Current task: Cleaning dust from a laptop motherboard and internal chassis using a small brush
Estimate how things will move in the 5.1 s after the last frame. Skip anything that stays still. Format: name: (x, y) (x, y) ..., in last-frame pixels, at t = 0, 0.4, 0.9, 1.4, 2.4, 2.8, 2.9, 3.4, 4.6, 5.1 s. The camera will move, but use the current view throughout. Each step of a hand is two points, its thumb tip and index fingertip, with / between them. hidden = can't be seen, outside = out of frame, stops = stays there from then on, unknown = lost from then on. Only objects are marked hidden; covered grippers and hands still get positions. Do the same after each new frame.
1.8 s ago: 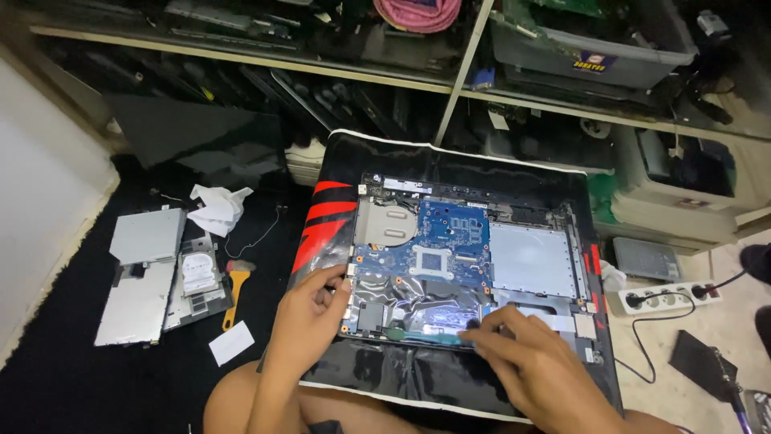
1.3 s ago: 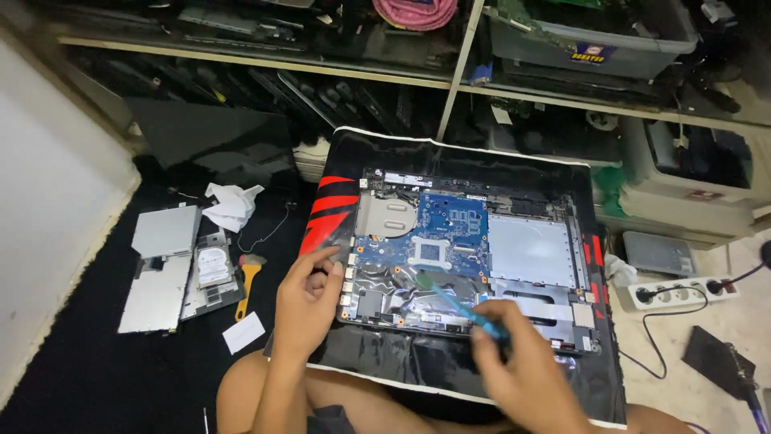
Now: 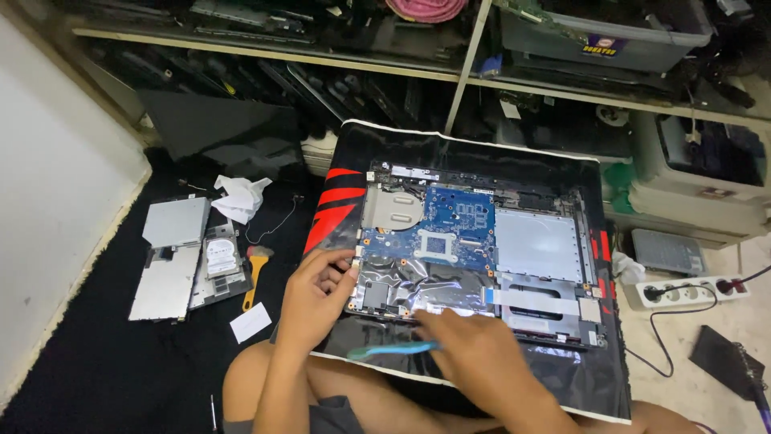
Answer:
blue toothbrush with green head: (400, 350) (415, 356) (384, 352) (398, 329) (476, 283) (479, 290) (479, 289) (477, 288) (483, 288) (487, 287)
left hand: (355, 275)/(354, 259) (381, 314)/(382, 290) (390, 324)/(383, 311) (388, 324)/(384, 311) (389, 318)/(382, 312) (389, 320)/(383, 313) (389, 320)/(384, 311) (390, 321)/(383, 314) (390, 327)/(378, 287) (392, 329)/(369, 289)
right hand: (428, 337)/(426, 316) (445, 354)/(435, 325) (421, 360)/(407, 314) (425, 337)/(420, 315) (470, 305)/(467, 302) (472, 311)/(469, 309) (471, 311)/(469, 310) (468, 307)/(468, 308) (472, 308)/(471, 310) (475, 310)/(472, 309)

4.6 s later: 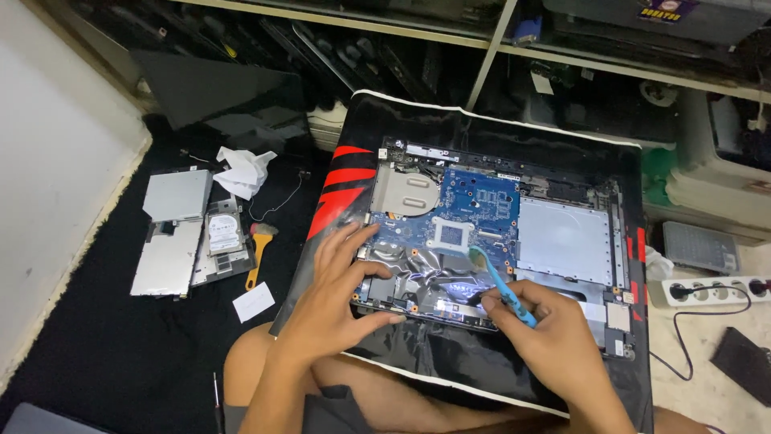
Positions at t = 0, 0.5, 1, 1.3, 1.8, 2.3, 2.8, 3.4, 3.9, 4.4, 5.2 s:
blue toothbrush with green head: (502, 287) (507, 286) (505, 286) (504, 285) (419, 362) (391, 363) (394, 358) (391, 355) (392, 354) (390, 358) (407, 373)
left hand: (399, 324)/(387, 281) (401, 326)/(378, 282) (403, 326)/(394, 294) (402, 324)/(397, 314) (403, 324)/(391, 310) (401, 329)/(388, 309) (401, 329)/(391, 310) (403, 325)/(392, 312) (401, 328)/(390, 311) (400, 328)/(387, 309) (397, 313)/(399, 307)
right hand: (489, 308)/(488, 309) (493, 310)/(489, 308) (491, 309)/(487, 307) (490, 307)/(488, 308) (451, 358)/(440, 329) (423, 347)/(424, 316) (422, 345)/(422, 316) (421, 343)/(414, 315) (421, 341)/(415, 317) (423, 349)/(412, 318) (439, 351)/(433, 324)

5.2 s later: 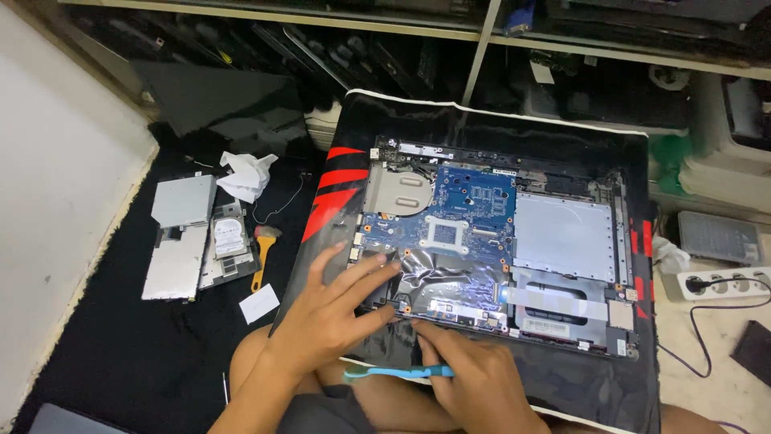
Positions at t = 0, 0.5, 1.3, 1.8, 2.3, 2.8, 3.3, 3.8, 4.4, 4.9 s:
blue toothbrush with green head: (399, 373) (542, 311) (679, 294) (688, 331) (711, 316) (691, 292) (705, 299) (711, 304) (705, 315) (728, 327)
left hand: (387, 313)/(388, 307) (403, 323)/(400, 300) (428, 319)/(427, 275) (457, 321)/(454, 278) (454, 323)/(447, 275) (452, 322)/(443, 275) (448, 323)/(441, 275) (447, 323)/(441, 275) (448, 325)/(441, 276) (454, 326)/(444, 277)
right hand: (433, 350)/(424, 323) (533, 334)/(545, 309) (724, 322)/(731, 303) (731, 318)/(734, 308) (754, 311)/(757, 302) (739, 293)/(737, 286) (746, 298)/(753, 289) (753, 302)/(768, 300) (751, 302)/(760, 298) (767, 304)/outside

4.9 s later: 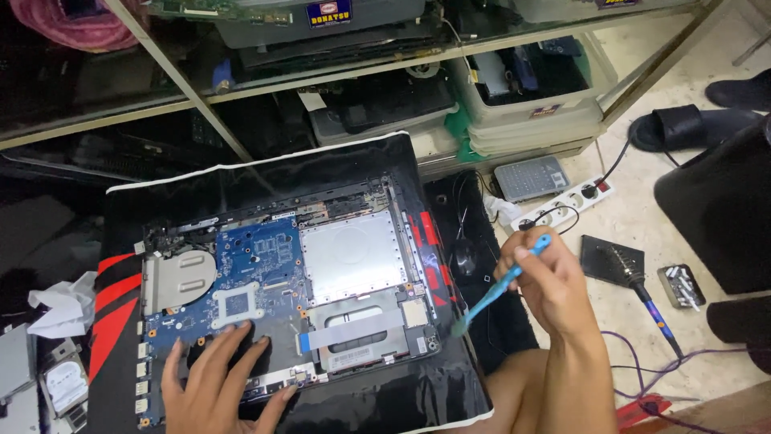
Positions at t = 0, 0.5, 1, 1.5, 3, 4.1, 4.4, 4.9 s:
blue toothbrush with green head: (502, 286) (474, 285) (469, 261) (452, 268) (469, 245) (519, 229) (504, 222) (520, 220)
left hand: (295, 392)/(267, 349) (294, 391)/(266, 349) (295, 388)/(265, 346) (295, 386)/(264, 346) (295, 384)/(266, 346) (297, 390)/(267, 353) (383, 297)/(385, 290) (413, 258)/(403, 268)
right hand: (518, 254)/(527, 250) (503, 261)/(510, 253) (488, 250)/(496, 243) (477, 259)/(484, 250) (502, 230)/(505, 219) (554, 221)/(554, 209) (539, 214)/(537, 208) (551, 207)/(551, 204)

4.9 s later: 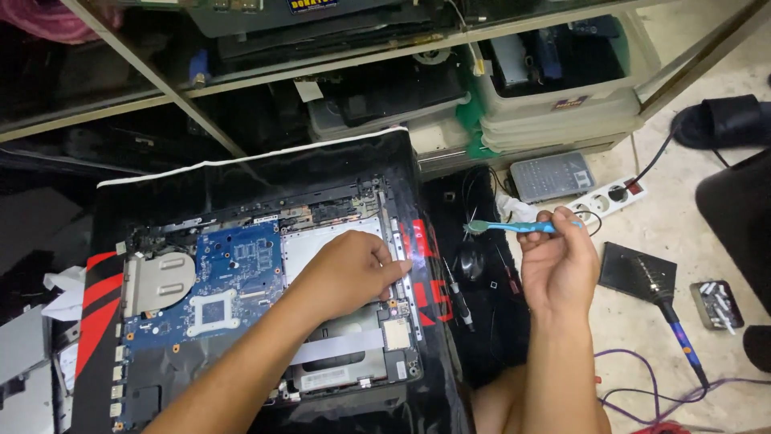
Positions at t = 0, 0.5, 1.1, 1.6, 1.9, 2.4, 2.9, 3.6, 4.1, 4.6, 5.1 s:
blue toothbrush with green head: (525, 227) (471, 242) (403, 273) (328, 221) (378, 216) (368, 195) (377, 196) (382, 201) (370, 207) (396, 196) (375, 234)
left hand: (395, 271)/(386, 279) (317, 284)/(313, 278) (205, 389)/(190, 366) (197, 392)/(190, 368) (199, 392)/(195, 365) (204, 388)/(203, 365) (205, 388)/(203, 364) (201, 391)/(199, 366) (201, 391)/(201, 367) (206, 386)/(207, 365) (205, 386)/(206, 363)
right hand: (562, 214)/(562, 211) (508, 241)/(507, 228) (427, 289)/(432, 275) (367, 233)/(355, 210) (417, 235)/(398, 215) (416, 216)/(396, 195) (418, 212)/(399, 194) (420, 216)/(399, 198) (414, 224)/(395, 205) (438, 214)/(417, 192) (420, 234)/(402, 221)

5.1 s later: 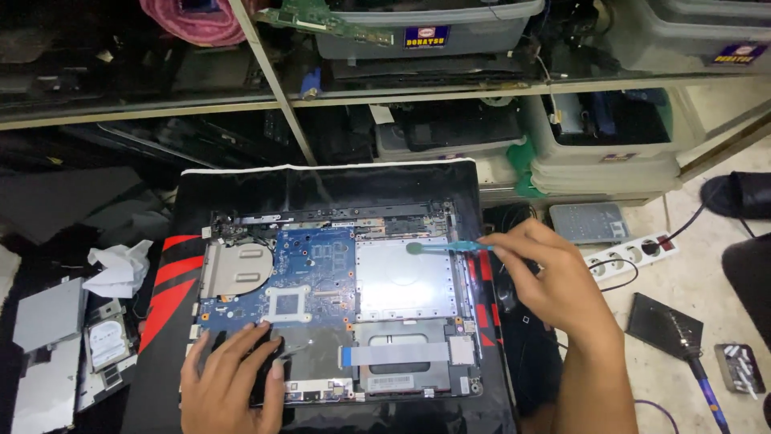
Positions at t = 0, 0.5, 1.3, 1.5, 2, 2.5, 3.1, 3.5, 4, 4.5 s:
blue toothbrush with green head: (458, 247) (451, 253) (437, 259) (481, 239) (463, 240) (460, 245) (407, 283) (376, 298) (344, 256) (332, 255)
left hand: (278, 370)/(279, 348) (278, 371)/(280, 350) (282, 368)/(283, 348) (283, 369)/(284, 349) (281, 370)/(284, 349) (282, 371)/(284, 347) (274, 370)/(274, 348) (289, 369)/(277, 356) (273, 401)/(268, 356) (268, 409)/(259, 359)
right hand: (501, 252)/(485, 239) (491, 258)/(476, 245) (475, 270)/(461, 255) (518, 260)/(507, 239) (498, 258)/(486, 238) (489, 260)/(482, 241) (427, 283)/(406, 264) (393, 310)/(383, 293) (374, 290)/(359, 264) (365, 287)/(356, 265)

